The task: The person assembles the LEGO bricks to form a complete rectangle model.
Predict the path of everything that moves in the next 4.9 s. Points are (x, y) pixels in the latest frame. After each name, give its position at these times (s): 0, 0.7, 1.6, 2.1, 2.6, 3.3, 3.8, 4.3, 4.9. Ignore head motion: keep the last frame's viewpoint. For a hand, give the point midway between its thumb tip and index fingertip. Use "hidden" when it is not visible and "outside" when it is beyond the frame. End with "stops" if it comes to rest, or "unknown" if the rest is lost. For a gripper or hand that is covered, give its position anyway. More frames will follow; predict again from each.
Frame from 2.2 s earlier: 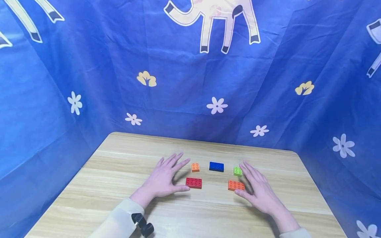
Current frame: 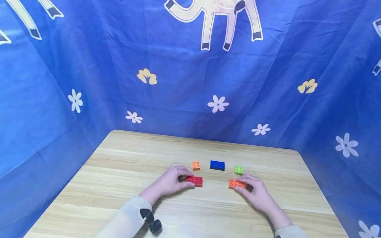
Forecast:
long orange brick: (237, 184) (233, 184) (225, 183) (221, 183) (216, 182) (213, 181) stops
right hand: (226, 186) (221, 185) (213, 184) (209, 184) (204, 183) (201, 183) unknown

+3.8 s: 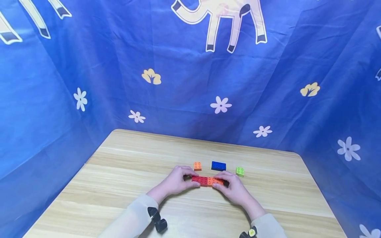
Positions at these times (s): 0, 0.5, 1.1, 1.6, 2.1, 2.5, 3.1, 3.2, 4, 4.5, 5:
long blue brick: (218, 166) (218, 166) (218, 166) (219, 166) (219, 166) (217, 165) (210, 173) (209, 174) (207, 178) stops

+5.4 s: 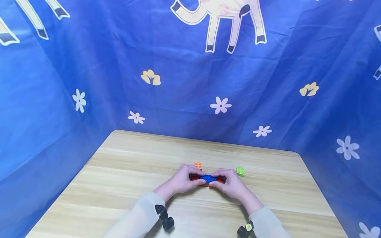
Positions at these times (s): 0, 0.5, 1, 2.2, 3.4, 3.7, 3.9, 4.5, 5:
small lime green brick: (240, 171) (240, 171) (240, 171) (240, 171) (239, 170) (235, 169) (233, 171) (227, 174) (221, 178)
right hand: (199, 181) (198, 182) (200, 181) (230, 168) (228, 171) (224, 171) (221, 172) (215, 175) (209, 180)

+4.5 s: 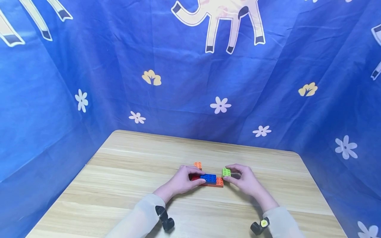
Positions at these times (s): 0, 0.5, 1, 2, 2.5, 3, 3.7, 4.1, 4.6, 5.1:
small lime green brick: (226, 173) (221, 177) stops
left hand: (196, 179) (196, 179) (196, 178) (196, 178) (196, 179) (193, 170) (188, 165) stops
right hand: (214, 174) (209, 179) stops

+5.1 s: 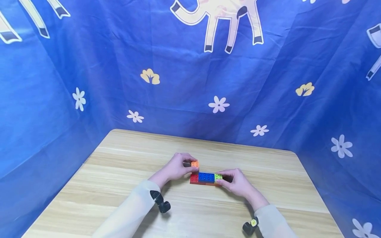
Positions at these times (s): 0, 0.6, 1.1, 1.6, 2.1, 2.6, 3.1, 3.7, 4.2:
small orange brick: (195, 165) (194, 171) (195, 175) stops
left hand: (188, 166) (187, 173) (189, 176) (189, 178) (189, 177) (189, 177) (189, 178) (187, 176) (187, 174)

